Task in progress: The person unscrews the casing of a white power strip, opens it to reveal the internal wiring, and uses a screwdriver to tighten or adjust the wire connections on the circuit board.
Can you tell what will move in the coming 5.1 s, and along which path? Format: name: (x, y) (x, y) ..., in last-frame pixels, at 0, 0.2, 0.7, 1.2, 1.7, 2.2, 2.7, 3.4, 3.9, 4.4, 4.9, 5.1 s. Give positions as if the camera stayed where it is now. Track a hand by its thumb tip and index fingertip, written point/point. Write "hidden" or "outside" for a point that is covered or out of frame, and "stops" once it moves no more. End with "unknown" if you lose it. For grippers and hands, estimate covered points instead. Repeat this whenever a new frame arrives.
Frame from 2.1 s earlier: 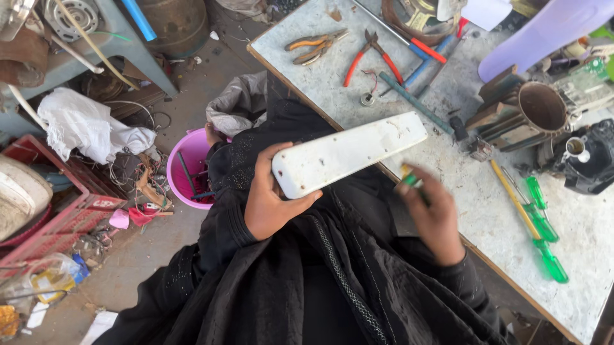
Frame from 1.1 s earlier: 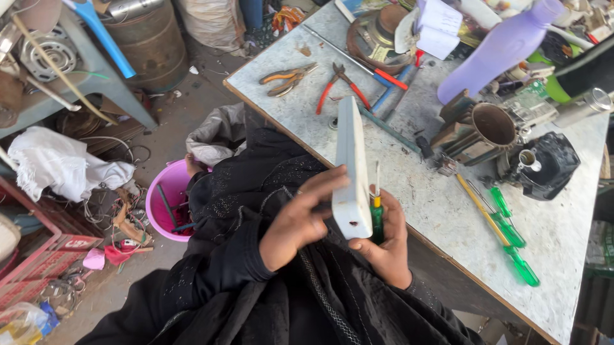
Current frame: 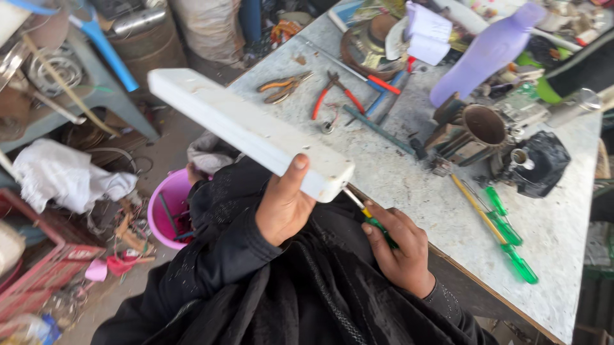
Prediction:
white power strip body with wiring: (254, 137) (230, 141) (257, 155) (302, 149) (316, 157) (318, 147) (321, 152) (330, 176) stops
white power strip back cover: (257, 127) (233, 129) (276, 120) (316, 136) (330, 145) (380, 144) (412, 129) (443, 114) (439, 105) (423, 102) (449, 103) (445, 103)
small green screwdriver with yellow collar: (368, 215) (362, 208) (373, 221) (432, 230) (448, 211) stops
left hand: (300, 160)/(318, 144) (304, 170)/(311, 155) (324, 216)/(332, 189) (324, 169)/(343, 166) (344, 200)/(357, 196) (318, 187)/(332, 187) (305, 190)/(324, 194) (305, 196)/(326, 211) (305, 195)/(327, 204) (306, 198)/(325, 207) (304, 201)/(323, 211) (301, 197)/(321, 207)
right hand: (364, 225)/(370, 204) (366, 223)/(364, 198) (379, 238)/(369, 214) (431, 242)/(425, 226) (377, 220)/(393, 179) (415, 198)/(379, 184) (437, 201)/(408, 169) (469, 229)/(428, 188) (471, 221)/(427, 181) (462, 205)/(421, 170) (483, 195)/(435, 163) (463, 196)/(431, 164)

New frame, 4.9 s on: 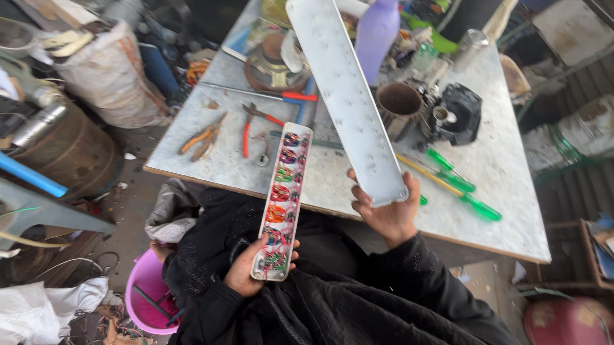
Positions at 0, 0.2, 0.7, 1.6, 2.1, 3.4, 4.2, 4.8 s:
white power strip body with wiring: (283, 199) (281, 202) (277, 200) (265, 195) (260, 197) (270, 200) (269, 205) (255, 199)
white power strip back cover: (348, 101) (346, 102) (482, 89) (488, 158) stops
T-shaped socket wrench with grey-green handle: (321, 143) (321, 143) (321, 143) (321, 143) (305, 140) (245, 132) stops
left hand: (264, 236)/(288, 237) (259, 234)/(285, 234) (253, 232)/(278, 232) (241, 231)/(270, 228) (238, 236)/(266, 231) (242, 235)/(271, 233) (244, 238)/(271, 235) (234, 239)/(263, 234)
right hand: (412, 174)/(362, 158) (394, 182)/(361, 159) (443, 159)/(480, 136) (347, 168)/(342, 162) (329, 144)/(323, 138) (320, 147)/(313, 142) (340, 127)/(339, 127) (329, 124)/(329, 124)

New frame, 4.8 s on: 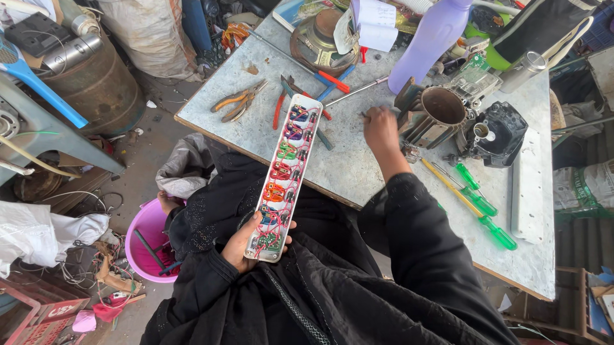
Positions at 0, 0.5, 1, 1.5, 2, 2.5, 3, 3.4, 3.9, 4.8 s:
white power strip body with wiring: (284, 176) (281, 176) (287, 179) (313, 184) (316, 168) (316, 171) (315, 166) (317, 166) (314, 162) (320, 162)
small green screwdriver with yellow collar: (427, 196) (427, 196) (427, 196) (427, 196) (425, 186) (450, 201) (450, 201) (450, 201) (437, 182) (364, 191)
small black cylindrical part: (387, 141) (387, 141) (387, 141) (387, 141) (387, 141) (387, 144) (447, 159) (462, 172) stops
small thin metal pin: (365, 115) (338, 138) (340, 142) (383, 178) hidden hidden hidden hidden hidden hidden
left hand: (257, 212)/(284, 213) (254, 212)/(281, 212) (257, 215)/(285, 216) (283, 206)/(308, 215) (270, 202)/(294, 207) (280, 223)/(296, 217) (277, 220)/(291, 212) (283, 228)/(293, 215) (271, 217)/(284, 211) (266, 204)/(293, 204)
right hand: (368, 116)/(368, 116) (332, 139)/(332, 138) (340, 148)/(347, 144) (379, 182)/(382, 174) (416, 182)/(423, 172) (395, 154)/(399, 144) (443, 167)/(453, 159) (418, 166)/(425, 153) (429, 175)/(433, 165) (364, 189)/(364, 182)

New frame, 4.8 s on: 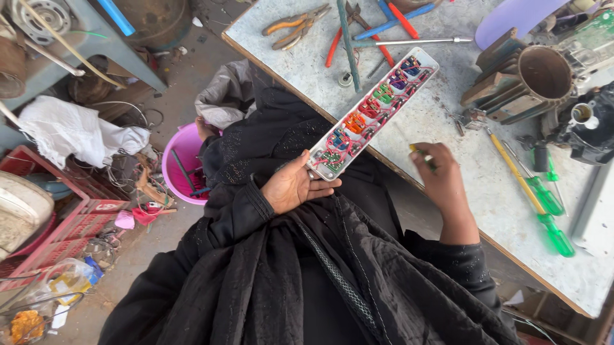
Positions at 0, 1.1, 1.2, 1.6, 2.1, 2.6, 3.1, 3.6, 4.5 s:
small green screwdriver with yellow collar: (422, 155) (382, 161) (381, 160) (379, 161) (388, 165) (384, 164) (379, 144) (384, 129) (378, 131)
left hand: (304, 149)/(332, 155) (316, 134)/(349, 147) (316, 141)/(348, 151) (319, 147)/(347, 158) (316, 145)/(347, 158) (317, 145)/(347, 158) (321, 148)/(347, 161) (322, 149)/(346, 162) (321, 153)/(344, 166)
right hand: (415, 154)/(416, 146) (385, 167)/(383, 151) (385, 166)/(383, 149) (383, 167)/(379, 151) (396, 173)/(389, 159) (391, 172)/(384, 159) (390, 153)/(382, 141) (394, 136)/(384, 129) (390, 134)/(380, 127)

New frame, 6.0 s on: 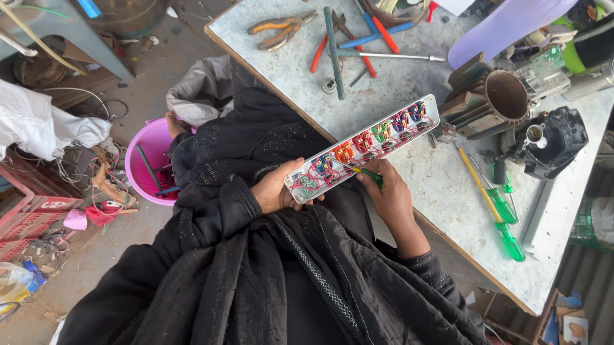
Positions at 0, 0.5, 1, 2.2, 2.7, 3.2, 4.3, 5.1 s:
white power strip body with wiring: (363, 149) (364, 153) (352, 137) (367, 134) (367, 133) (368, 133) (365, 130) (364, 140)
small green screwdriver with yellow collar: (361, 172) (357, 176) (364, 165) (364, 183) (365, 188) (362, 185) (369, 174) (388, 143)
left hand: (298, 158)/(322, 175) (298, 161)/(321, 179) (292, 158)/(322, 173) (325, 155)/(354, 175) (325, 156)/(353, 178) (328, 158)/(354, 178) (322, 158)/(344, 174) (320, 173)/(331, 169)
right hand: (359, 176)/(371, 168) (362, 179)/(364, 176) (368, 177)/(366, 162) (367, 193)/(363, 167) (366, 195)/(362, 168) (364, 195)/(361, 168) (370, 182)/(374, 157) (395, 152)/(389, 141)

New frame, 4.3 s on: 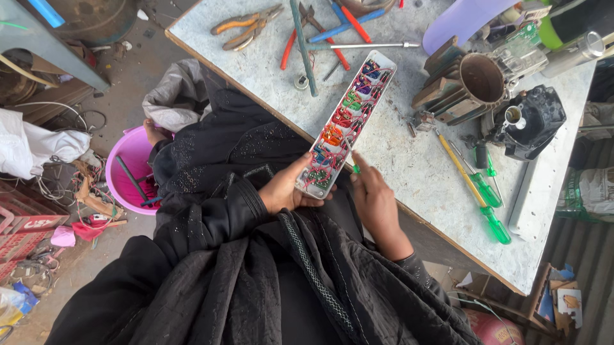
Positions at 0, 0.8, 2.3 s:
white power strip body with wiring: (347, 124) (346, 134) (342, 140)
small green screwdriver with yellow collar: (354, 169) (371, 136) hidden
left hand: (306, 155)/(330, 170) (305, 171)/(317, 166) (297, 171)/(305, 169)
right hand: (355, 176)/(358, 151) (379, 145)/(372, 134) (352, 118)/(354, 118)

